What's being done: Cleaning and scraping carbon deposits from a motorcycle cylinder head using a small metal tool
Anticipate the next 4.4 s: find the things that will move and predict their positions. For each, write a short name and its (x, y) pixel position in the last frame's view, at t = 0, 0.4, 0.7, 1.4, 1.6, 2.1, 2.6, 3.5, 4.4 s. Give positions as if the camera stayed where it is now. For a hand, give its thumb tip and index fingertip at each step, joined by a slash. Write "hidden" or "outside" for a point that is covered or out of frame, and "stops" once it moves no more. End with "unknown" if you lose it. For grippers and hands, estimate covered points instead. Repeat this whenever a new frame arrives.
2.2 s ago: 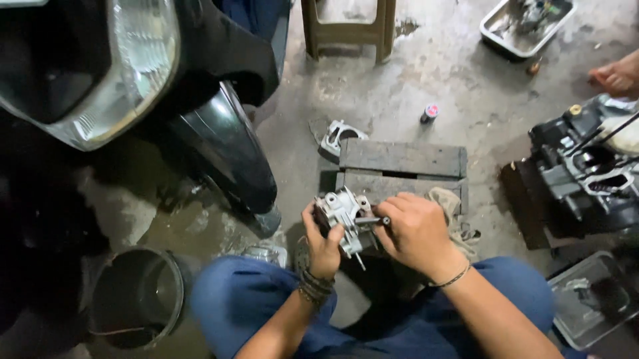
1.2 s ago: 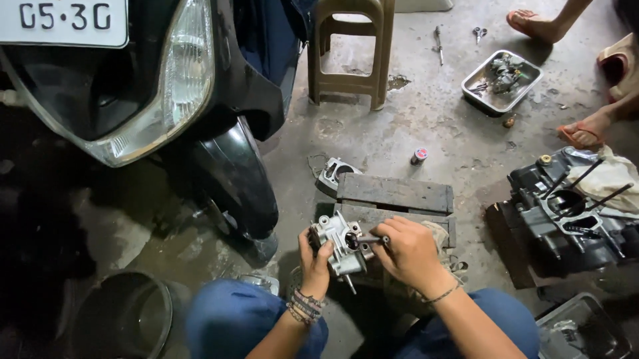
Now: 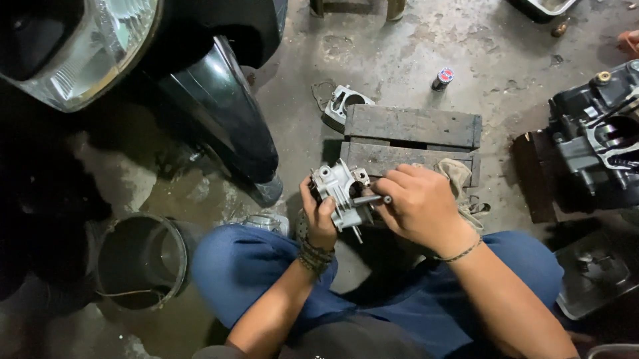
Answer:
silver motorcycle cylinder head: (341, 195) (342, 197) (343, 197) (345, 200) (346, 199) (347, 200) (343, 197) (348, 209) (363, 215)
T-handle metal scraping tool: (372, 199) (373, 202) (374, 202) (379, 198) (372, 208) (380, 196) (371, 211) (470, 184) (478, 202)
left hand: (328, 193)/(309, 165) (345, 199)/(318, 171) (342, 204)/(318, 175) (345, 210)/(321, 174) (347, 213)/(323, 175) (347, 211)/(325, 175) (340, 206)/(320, 176) (346, 230)/(321, 209) (368, 242)/(329, 206)
right hand: (375, 196)/(386, 197) (374, 194)/(383, 196) (375, 197)/(386, 197) (382, 195)/(392, 197) (371, 207)/(383, 208) (382, 196)/(389, 190) (373, 204)/(383, 207) (452, 177)/(436, 179) (467, 198)/(441, 198)

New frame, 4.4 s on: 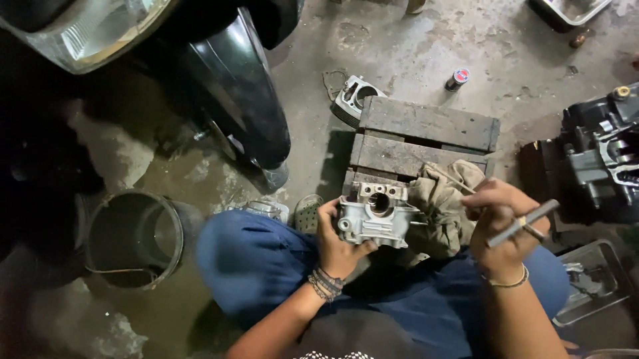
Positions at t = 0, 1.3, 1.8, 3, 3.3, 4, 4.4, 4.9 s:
T-handle metal scraping tool: (509, 214) (403, 232) (423, 228) stops
left hand: (379, 243)/(340, 201) (382, 242)/(351, 192) (387, 261)/(355, 200) (386, 256)/(355, 192) stops
right hand: (501, 210)/(465, 206) (379, 215)/(386, 208) (398, 200)/(384, 204) (402, 193)/(389, 195) (393, 196)/(385, 189) (396, 190)/(378, 186) stops

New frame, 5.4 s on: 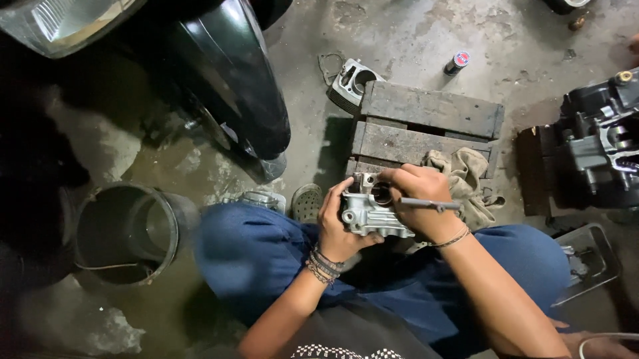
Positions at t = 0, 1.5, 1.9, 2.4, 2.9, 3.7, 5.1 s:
right hand: (394, 178)/(381, 180) (381, 180)/(399, 196) (387, 173)/(407, 196) (393, 169)/(410, 200) (396, 172)/(410, 200) (391, 173)/(407, 200) (392, 176)/(409, 201)

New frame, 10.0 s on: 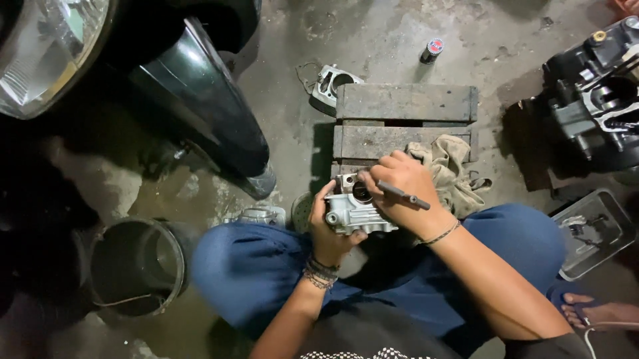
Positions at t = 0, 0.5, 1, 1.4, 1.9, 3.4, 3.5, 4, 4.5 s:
right hand: (365, 173)/(381, 189) (367, 172)/(383, 189) (365, 170)/(383, 187) (349, 177)/(369, 189) (360, 177)/(381, 185) (366, 173)/(385, 186) (363, 175)/(382, 188) (369, 173)/(387, 188) (361, 175)/(380, 190)

